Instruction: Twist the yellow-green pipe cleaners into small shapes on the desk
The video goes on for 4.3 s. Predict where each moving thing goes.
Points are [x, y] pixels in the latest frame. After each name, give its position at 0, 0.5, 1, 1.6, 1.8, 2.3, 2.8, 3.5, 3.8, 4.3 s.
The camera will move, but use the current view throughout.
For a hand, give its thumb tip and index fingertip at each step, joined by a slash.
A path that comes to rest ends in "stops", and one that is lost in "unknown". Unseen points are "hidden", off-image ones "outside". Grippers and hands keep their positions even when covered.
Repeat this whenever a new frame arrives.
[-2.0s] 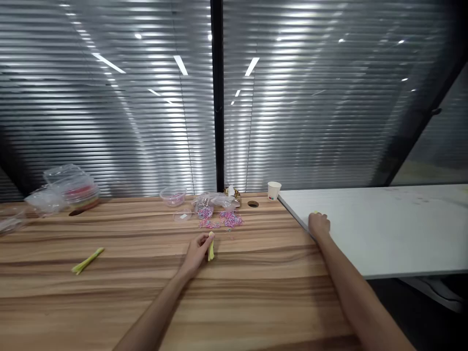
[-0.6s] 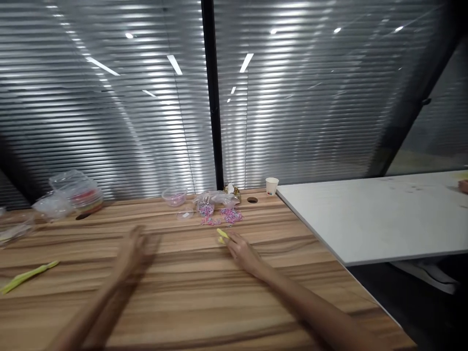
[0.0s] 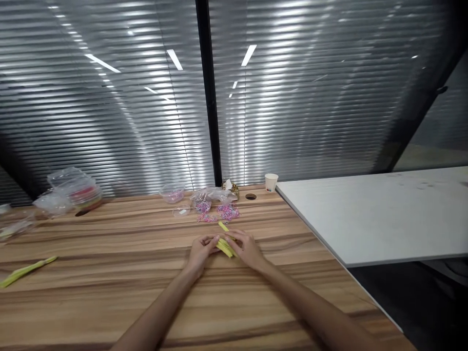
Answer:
yellow-green pipe cleaner bundle: [224, 228] [220, 240] [227, 235] [227, 228] [227, 232] [226, 233] [222, 240] [222, 242] [234, 230] [236, 219]
yellow-green pipe cleaner bundle: [225, 248] [215, 254] [215, 254] [215, 254] [215, 254] [215, 254] [215, 254] [215, 254] [215, 254] [216, 258]
left hand: [219, 239]/[219, 238] [215, 238]/[212, 234] [217, 237]/[216, 238] [219, 238]/[218, 238] [224, 241]/[221, 242] [225, 243]/[228, 244] [219, 239]/[219, 227] [224, 242]/[222, 242] [222, 240]/[221, 237] [232, 265]/[234, 256]
right hand: [228, 240]/[222, 235] [231, 244]/[224, 243] [238, 234]/[232, 229] [229, 237]/[227, 232] [225, 241]/[223, 236] [225, 242]/[222, 242] [226, 243]/[228, 254] [226, 250]/[221, 249] [238, 234]/[233, 238] [242, 230]/[229, 222]

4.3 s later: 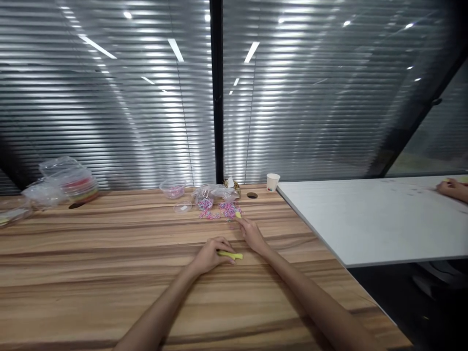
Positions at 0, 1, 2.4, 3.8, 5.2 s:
yellow-green pipe cleaner bundle: [238, 216] [231, 223] [228, 230] [223, 233] [228, 229]
left hand: [236, 262]/[238, 253] [231, 242]/[233, 243] [224, 236]/[228, 237] [219, 234]/[217, 227] [225, 233]/[229, 237]
right hand: [244, 228]/[231, 219] [239, 233]/[229, 226] [225, 238]/[224, 241] [229, 237]/[222, 231] [232, 231]/[229, 230]

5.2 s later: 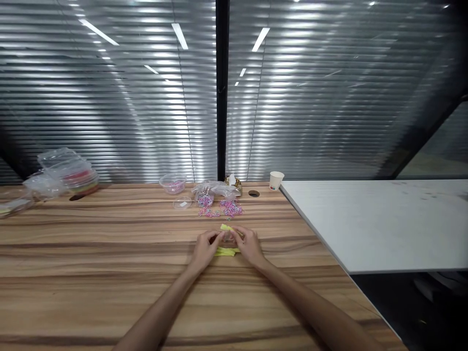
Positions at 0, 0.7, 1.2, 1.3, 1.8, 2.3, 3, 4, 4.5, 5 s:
yellow-green pipe cleaner bundle: [227, 229] [227, 230] [221, 240] [221, 241] [219, 242] [220, 237] [219, 236] [212, 231] [124, 242] [10, 256]
left hand: [224, 234]/[228, 237] [222, 234]/[223, 242] [220, 237]/[218, 241] [221, 237]/[219, 242] [220, 236]/[219, 239] [221, 235]/[219, 229] [223, 239]/[223, 237] [210, 231]/[207, 227] unknown
right hand: [232, 231]/[228, 229] [234, 233]/[230, 231] [233, 239]/[223, 240] [233, 241]/[223, 241] [228, 244]/[221, 242] [229, 240]/[223, 239] [228, 240]/[224, 240] [230, 236]/[226, 221] [232, 233]/[227, 223] [231, 231]/[227, 231]

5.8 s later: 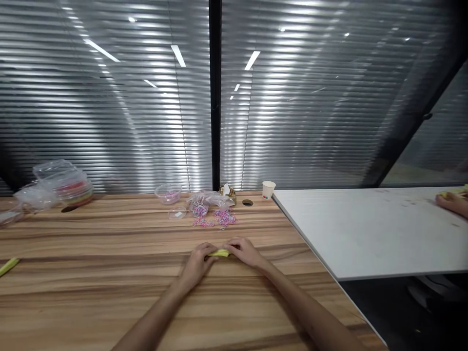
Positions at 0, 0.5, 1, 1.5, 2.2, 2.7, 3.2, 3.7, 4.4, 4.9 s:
yellow-green pipe cleaner bundle: [219, 253] [214, 245] [218, 252] [220, 253] [219, 256] [220, 253] [222, 249] [235, 237] [236, 232] [224, 241]
left hand: [218, 257]/[223, 250] [210, 242]/[212, 241] [220, 248]/[226, 247] [223, 252]/[227, 261] [221, 257]/[222, 264] [225, 255]/[225, 266] [223, 254]/[220, 269] [220, 248]/[222, 240] [220, 238]/[217, 243] [217, 245]/[214, 249]
right hand: [226, 245]/[224, 250] [226, 248]/[224, 248] [224, 244]/[224, 243] [222, 242]/[225, 242] [221, 248]/[221, 255] [222, 244]/[223, 249] [221, 250]/[216, 253] [235, 229]/[232, 235] [232, 231]/[230, 233] [220, 244]/[216, 242]

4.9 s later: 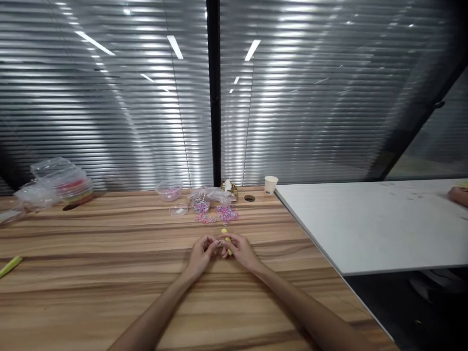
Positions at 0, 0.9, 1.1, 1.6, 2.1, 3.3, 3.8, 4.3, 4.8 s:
yellow-green pipe cleaner bundle: [226, 238] [224, 238] [229, 236] [226, 237] [222, 237] [220, 242] [222, 245] stops
left hand: [219, 242]/[216, 246] [225, 250]/[226, 252] [229, 257]/[229, 260] [220, 248]/[228, 248] [216, 242]/[217, 237] [218, 242]/[217, 235] [219, 245]/[220, 243] stops
right hand: [221, 241]/[218, 240] [224, 243]/[223, 243] [227, 240]/[225, 240] [222, 243]/[221, 241] [223, 241]/[223, 236] [223, 244]/[219, 249] [223, 245]/[220, 249] [222, 248]/[220, 248] [222, 247]/[217, 242]

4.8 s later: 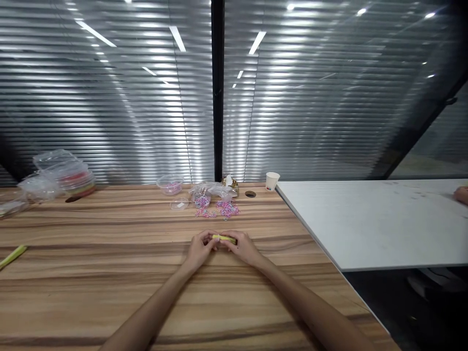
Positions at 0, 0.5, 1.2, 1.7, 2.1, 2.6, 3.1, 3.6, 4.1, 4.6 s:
yellow-green pipe cleaner bundle: [223, 238] [219, 238] [220, 233] [220, 233] [222, 234] [222, 237] [221, 237] [224, 228] [228, 224] [228, 224]
left hand: [219, 238]/[219, 237] [219, 240]/[219, 238] [220, 237]/[218, 231] [218, 232]/[217, 231] [221, 236]/[220, 235] [219, 235]/[217, 238] [219, 235]/[216, 238] [224, 238]/[220, 233] [227, 245]/[230, 245] [223, 235]/[224, 241]
right hand: [222, 240]/[217, 235] [222, 240]/[224, 252] [224, 236]/[229, 248] [224, 236]/[227, 247] [225, 238]/[223, 241] [224, 240]/[222, 243] [224, 241]/[223, 243] [229, 232]/[227, 237] [232, 227]/[231, 236] [233, 227]/[231, 235]

